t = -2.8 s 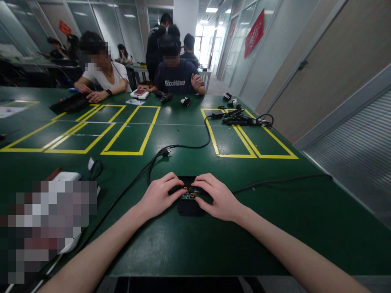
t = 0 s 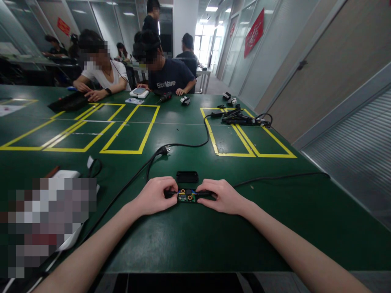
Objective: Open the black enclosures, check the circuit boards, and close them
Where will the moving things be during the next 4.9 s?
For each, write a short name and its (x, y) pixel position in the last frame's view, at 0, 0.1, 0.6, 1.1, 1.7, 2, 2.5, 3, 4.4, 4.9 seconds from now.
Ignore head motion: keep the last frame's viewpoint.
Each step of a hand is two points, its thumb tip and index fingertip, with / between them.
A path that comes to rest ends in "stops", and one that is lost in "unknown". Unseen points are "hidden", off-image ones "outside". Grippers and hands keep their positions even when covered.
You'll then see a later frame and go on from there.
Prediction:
black enclosure lid: (188, 177) (188, 177) (188, 177) (188, 177) (187, 177) (188, 181) (189, 184) (188, 184) (188, 197) (187, 198)
left hand: (174, 195)/(174, 197) (175, 194)/(173, 198) (174, 193)/(174, 198) (175, 193)/(175, 197) (174, 193)/(183, 185) (175, 194)/(184, 191) (176, 195)/(185, 191) (177, 196)/(182, 183) (186, 202)/(189, 194) (189, 205)/(188, 196)
right hand: (198, 200)/(197, 195) (198, 201)/(197, 197) (200, 197)/(199, 198) (197, 205)/(200, 200) (199, 181)/(194, 171) (199, 186)/(193, 176) (199, 187)/(195, 183) (198, 189)/(196, 184) (189, 206)/(189, 196) (189, 207)/(188, 196)

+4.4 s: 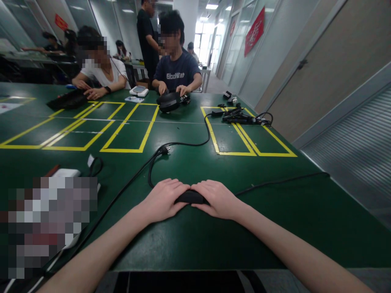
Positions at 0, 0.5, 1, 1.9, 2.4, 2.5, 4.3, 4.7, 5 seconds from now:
black enclosure lid: (190, 195) (189, 197) (190, 196) (194, 194) (200, 195) (202, 188) hidden (278, 151) hidden
black enclosure base: (190, 201) (189, 201) (190, 202) (194, 198) (200, 200) (202, 193) hidden (276, 155) (276, 153)
left hand: (188, 201)/(190, 193) (190, 203)/(189, 195) (192, 204)/(191, 190) (191, 198)/(191, 189) (191, 197)/(197, 187) (193, 195)/(199, 179) (192, 201)/(194, 199) stops
right hand: (190, 205)/(190, 195) (191, 206)/(190, 195) (194, 203)/(190, 194) (194, 202)/(193, 192) (198, 203)/(203, 195) (204, 195)/(208, 188) unknown

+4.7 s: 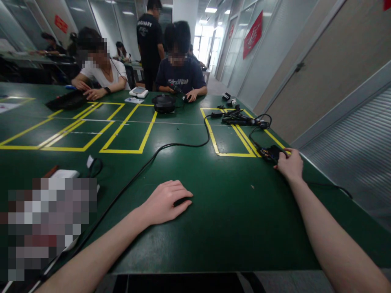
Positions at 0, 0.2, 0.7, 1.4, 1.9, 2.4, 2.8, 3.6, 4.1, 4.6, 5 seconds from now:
green circuit board with power cords: hidden hidden (268, 153) (269, 152) (262, 153) (257, 154) (208, 178) (191, 201) (190, 197) (192, 205) (192, 202)
black enclosure lid: (277, 152) hidden hidden hidden hidden hidden (204, 172) (191, 190) (187, 188) (185, 187) (190, 186)
black enclosure base: (275, 156) (275, 154) (263, 153) (262, 152) (255, 154) (250, 155) (203, 186) (192, 219) stops
left hand: (191, 202)/(193, 199) (191, 201)/(193, 200) (191, 202)/(193, 200) (191, 202)/(193, 201) (191, 202)/(193, 201) (192, 202)/(194, 201) (191, 199)/(195, 196) (191, 214)/(186, 199) (191, 203)/(191, 183) (180, 204)/(190, 178) (179, 199)/(192, 196)
right hand: (278, 151)/(280, 150) (272, 152)/(278, 149) (263, 155)/(268, 153) (262, 156)/(268, 151) unknown

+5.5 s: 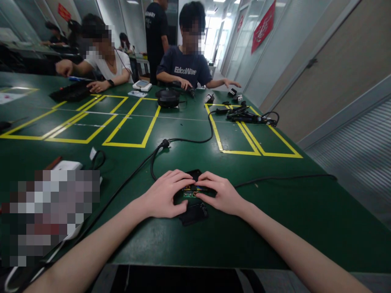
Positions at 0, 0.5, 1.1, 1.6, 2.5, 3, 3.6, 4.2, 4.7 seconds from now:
green circuit board with power cords: (191, 192) (192, 193) (192, 189) (194, 191) (196, 199) (193, 195) stops
black enclosure base: (194, 214) (193, 210) (195, 205) (195, 205) (197, 203) (194, 200) stops
left hand: (183, 202)/(197, 186) (189, 199)/(192, 189) (176, 189)/(178, 189) (176, 190)/(178, 191) (186, 208)/(187, 197) (182, 202)/(183, 192) (178, 189)/(181, 192) (179, 188)/(182, 187) (178, 187)/(182, 189)
right hand: (197, 194)/(192, 188) (198, 202)/(194, 190) (203, 196)/(204, 189) (210, 190)/(208, 190) (212, 196)/(210, 197) (209, 195)/(208, 196) (206, 191)/(211, 197) (205, 189)/(209, 195) (205, 188)/(207, 192)

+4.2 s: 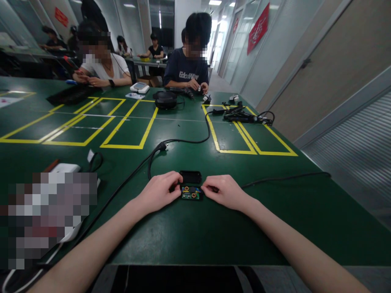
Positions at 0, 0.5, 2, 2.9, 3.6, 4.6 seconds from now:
black enclosure lid: (190, 177) (190, 177) (191, 182) (192, 183) (191, 192) (192, 189)
left hand: (176, 188)/(180, 187) (176, 187)/(180, 189) (179, 186)/(177, 186) (180, 186)/(183, 183) (183, 203)/(184, 194) (189, 196)/(188, 189)
right hand: (203, 188)/(207, 195) (202, 188)/(205, 192) (201, 186)/(198, 180) (202, 189)/(198, 185) (202, 197)/(199, 192) (193, 196)/(191, 189)

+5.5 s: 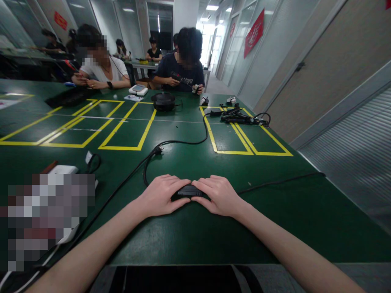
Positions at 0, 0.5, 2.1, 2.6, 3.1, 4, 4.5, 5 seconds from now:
green circuit board with power cords: hidden hidden hidden hidden hidden (278, 157) (286, 154) (265, 157)
black enclosure lid: (190, 190) (190, 188) (291, 131) (280, 150) (280, 151) hidden hidden hidden
black enclosure base: (190, 195) (190, 193) (290, 137) (278, 153) (278, 155) (275, 159) (276, 159) (258, 159)
left hand: (189, 198)/(191, 185) (186, 195)/(189, 187) (190, 209)/(193, 205) stops
right hand: (191, 197)/(190, 187) (189, 196)/(190, 187) (282, 134)/(303, 138) (276, 153)/(287, 153) (273, 157)/(288, 154) (283, 157)/(290, 151) (279, 153)/(286, 151) (259, 158)/(263, 155)

